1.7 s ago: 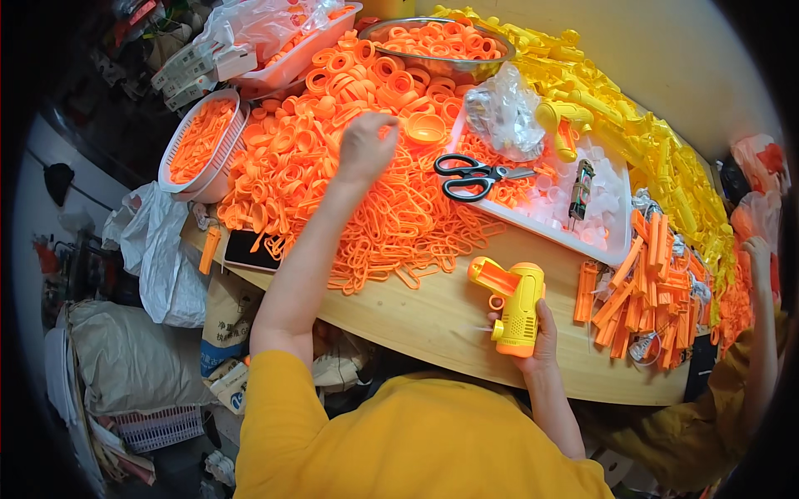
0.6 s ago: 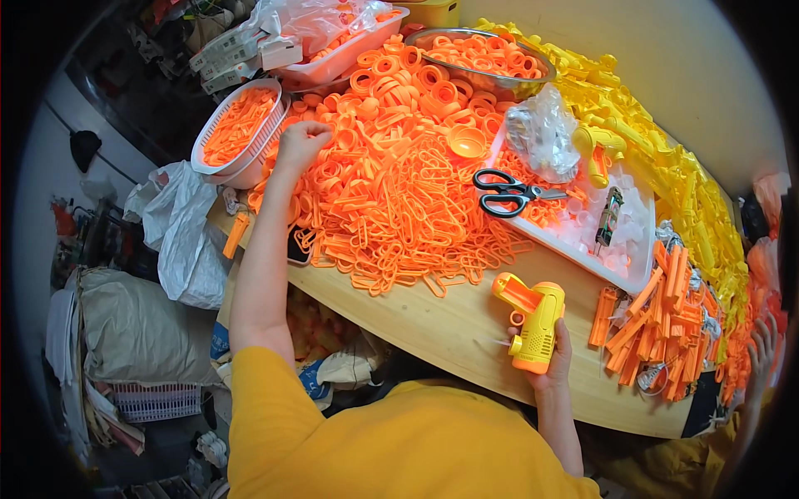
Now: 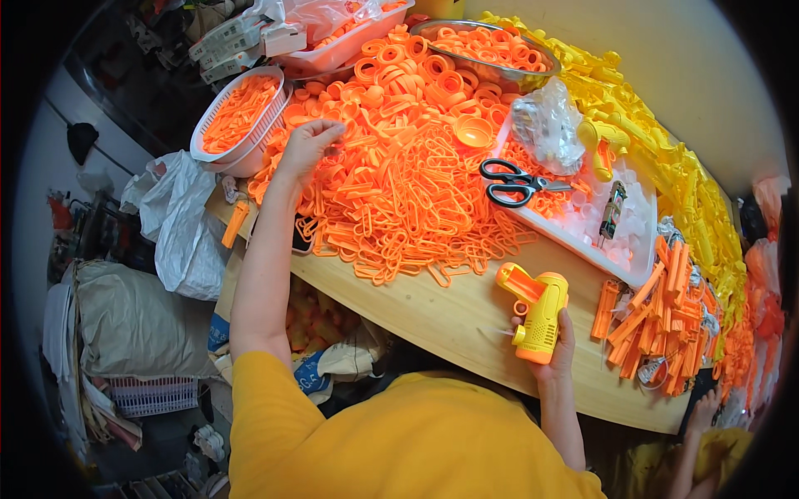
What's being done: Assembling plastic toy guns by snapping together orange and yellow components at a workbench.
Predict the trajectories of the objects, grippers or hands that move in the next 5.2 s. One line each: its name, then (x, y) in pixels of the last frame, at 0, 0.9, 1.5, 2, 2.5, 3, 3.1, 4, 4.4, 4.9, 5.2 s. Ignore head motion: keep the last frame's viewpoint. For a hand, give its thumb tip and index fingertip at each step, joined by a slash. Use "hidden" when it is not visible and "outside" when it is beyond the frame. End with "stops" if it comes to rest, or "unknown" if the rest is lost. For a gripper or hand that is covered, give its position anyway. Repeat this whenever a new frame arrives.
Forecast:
yellow and orange toy gun: (542, 316) (576, 305) (555, 306) (554, 305) (559, 303) (523, 312) (522, 308) stops
small orange ring: hidden (486, 286) (514, 313) (513, 310) (523, 309) (512, 350) (512, 346) (516, 335) stops
orange oval plastic frame: hidden hidden hidden hidden (457, 270) (460, 271) (460, 269) (449, 272) (448, 267) (461, 269) (522, 247)
small printed oval label: hidden hidden hidden hidden hidden hidden hidden hidden hidden (563, 183) (541, 252)
left hand: (340, 126)/(343, 128) (476, 277)/(484, 272) (502, 302)/(509, 294) (528, 358)/(515, 299) (514, 343)/(513, 300) (445, 289)/(445, 272) (445, 288)/(445, 273) (426, 277)/(426, 271) (425, 272)/(426, 266) (443, 252)/(453, 245) (509, 272)/(512, 254)
right hand: (566, 307)/(537, 294) (599, 304)/(571, 282) (566, 304)/(542, 282) (558, 303)/(535, 282) (563, 299)/(545, 284) (516, 321)/(518, 292) (515, 318)/(516, 290) (556, 130)/(565, 128) (561, 126)/(563, 126) (573, 192)/(565, 187) (549, 267)/(562, 244)

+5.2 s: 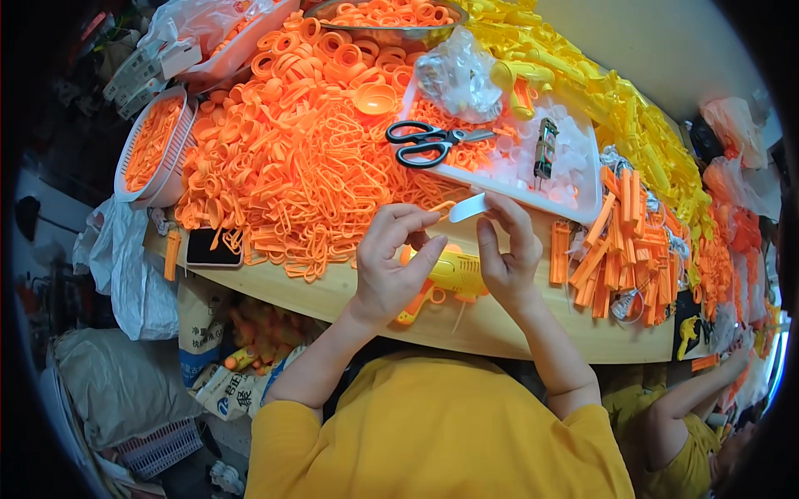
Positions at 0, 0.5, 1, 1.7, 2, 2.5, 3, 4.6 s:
orange oval plastic frame: (441, 208) (443, 247) (445, 247) (445, 247) (423, 234) (436, 272) (440, 274) (432, 287)
small printed oval label: (467, 208) (449, 244) (460, 245) (445, 266) (448, 264) (441, 272) (439, 275) (443, 283)
left hand: (436, 237)/(435, 217) (439, 254)/(441, 252) (437, 263)/(439, 250) (434, 265)/(435, 256) (414, 251)/(417, 245) (414, 272)/(424, 257) (417, 276)/(427, 261) (421, 287)/(430, 277)
right hand: (481, 222)/(489, 195) (461, 272)/(468, 247) (455, 279)/(463, 246) (457, 272)/(448, 266) (467, 265)/(459, 264) (462, 273)/(455, 266) (462, 278)/(449, 264) (466, 275)/(469, 264)

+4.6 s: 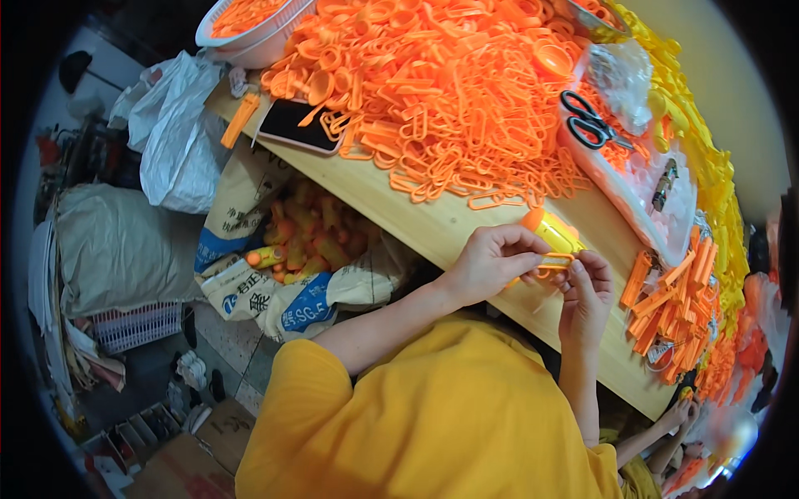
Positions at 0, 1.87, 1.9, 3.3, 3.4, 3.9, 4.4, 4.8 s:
yellow and orange toy gun: (553, 237) (553, 237) (562, 252) (547, 246) (549, 246) (557, 257) (587, 279) (564, 257)
small orange ring: hidden hidden hidden hidden hidden (564, 291) (554, 287) (545, 283)
orange oval plastic frame: (556, 261) (561, 243) (561, 242) (545, 248) (546, 246) (548, 250) hidden hidden
small printed oval label: (556, 261) (562, 243) (561, 242) (545, 248) (546, 246) (548, 250) hidden hidden
left hand: (538, 256)/(547, 250) (550, 251)/(563, 236) (552, 249)/(563, 234) (536, 241)/(534, 219) (535, 243)/(534, 219) (537, 246)/(540, 220) (481, 210)/(480, 196) (479, 211)/(476, 203)
right hand: (578, 263)/(582, 254) (574, 255)/(588, 244) (575, 255)/(591, 242) (560, 253)/(573, 249) (560, 253)/(573, 250) (576, 277)/(616, 251) (554, 287)/(594, 239) (515, 252)/(537, 211)

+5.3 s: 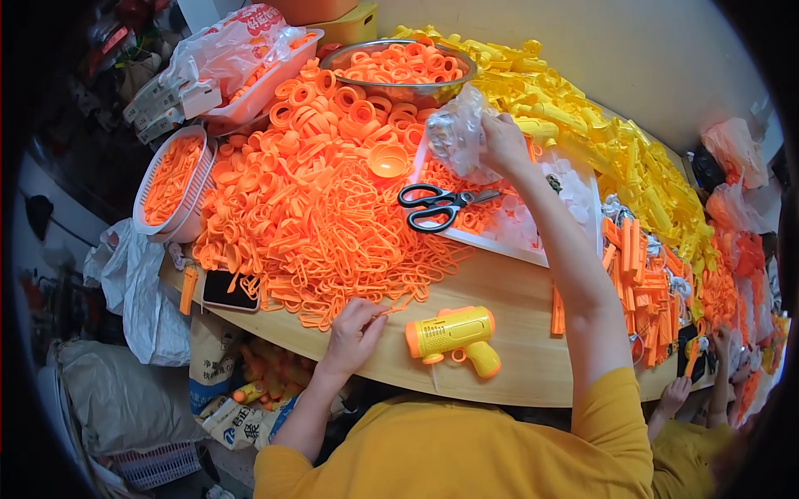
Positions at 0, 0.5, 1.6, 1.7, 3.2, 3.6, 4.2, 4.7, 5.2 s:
yellow and orange toy gun: (453, 333) (453, 333) (453, 333) (453, 333) (453, 333) (475, 333) (462, 338) (459, 329) (445, 348)
orange oval plastic frame: (395, 308) (396, 305) (449, 304) (447, 308) (475, 327) (473, 325) (464, 329) (463, 326) (452, 338)
small printed oval label: hidden hidden (452, 308) (449, 309) (475, 327) (473, 325) (464, 329) (463, 326) (452, 338)
left hand: (380, 317)/(382, 309) (383, 313)/(387, 302) (428, 307)/(434, 293) (426, 312)/(433, 297) (464, 339)/(472, 323) (463, 334)/(469, 322) (447, 332)/(452, 316) (457, 337)/(456, 308) (444, 362)/(445, 314)
right hand: (476, 132)/(476, 126) (479, 133)/(481, 119) (473, 301)/(469, 288) (472, 312)/(467, 298) (490, 323)/(494, 310) (491, 321)/(485, 307) (480, 322)/(484, 310) (480, 320)/(485, 309) (474, 319)/(477, 309)

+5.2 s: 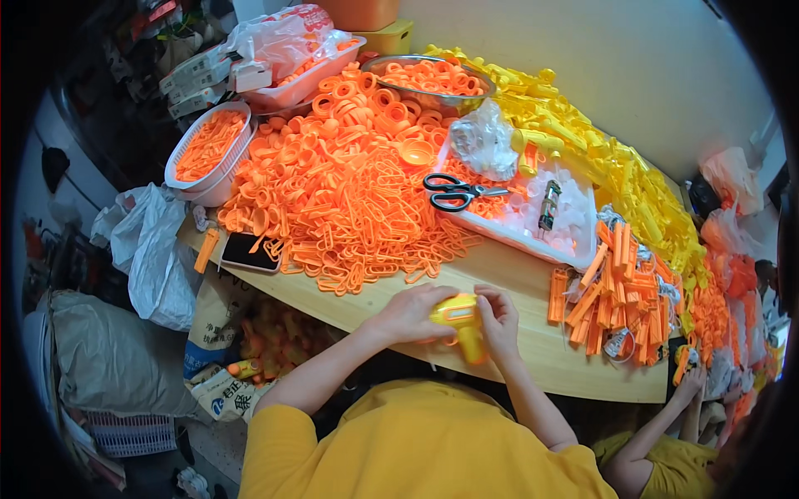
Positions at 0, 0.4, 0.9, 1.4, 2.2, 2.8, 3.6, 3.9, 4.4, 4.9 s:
yellow and orange toy gun: (456, 314) (279, 346) (255, 348) (255, 348) (255, 348) hidden hidden hidden hidden hidden
orange oval plastic frame: (459, 314) (280, 339) hidden hidden hidden hidden hidden hidden hidden hidden
small printed oval label: (459, 314) (280, 339) hidden hidden hidden hidden hidden hidden hidden hidden
yellow and orange toy gun: (536, 145) (536, 145) (547, 147) (486, 251) (521, 317) (532, 324) (508, 337) (483, 338) (470, 349) (456, 367)
large orange ring: hidden hidden hidden hidden (410, 112) (445, 221) (468, 298) (467, 314) (453, 335) (442, 364)
left hand: (451, 335)/(455, 292) (278, 360)/(270, 330) (388, 268)/(386, 245) (461, 236)/(476, 233) (415, 115)/(398, 114) (433, 217)/(426, 226) (469, 318)/(479, 275) (470, 328)/(482, 297) (468, 312)/(469, 317) (458, 345)/(475, 339)
right hand: (481, 299)/(484, 290) (527, 173)/(534, 161) (535, 192)/(546, 181) (518, 316)/(559, 282) (525, 323)/(517, 302) (543, 320)/(533, 302) (499, 341)/(504, 315) (469, 352)/(472, 321) (456, 357)/(457, 334) (443, 388)/(447, 354)

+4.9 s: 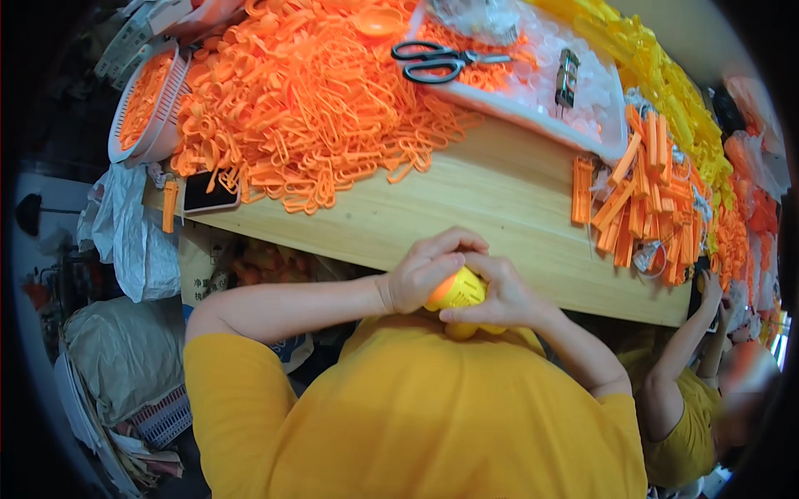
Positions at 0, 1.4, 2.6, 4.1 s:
yellow and orange toy gun: (459, 294) (487, 203) (454, 228) (471, 236)
large orange ring: (442, 287) hidden hidden (467, 293)
orange dome cap: hidden (416, 70) (451, 221) (480, 196)
left hand: (460, 262)/(481, 250) (397, 60)/(406, 58) (478, 173)/(470, 172) (420, 161)/(423, 182)
right hand: (447, 317)/(448, 271) (459, 221)/(489, 174) (424, 229)/(446, 193) (464, 220)/(465, 198)

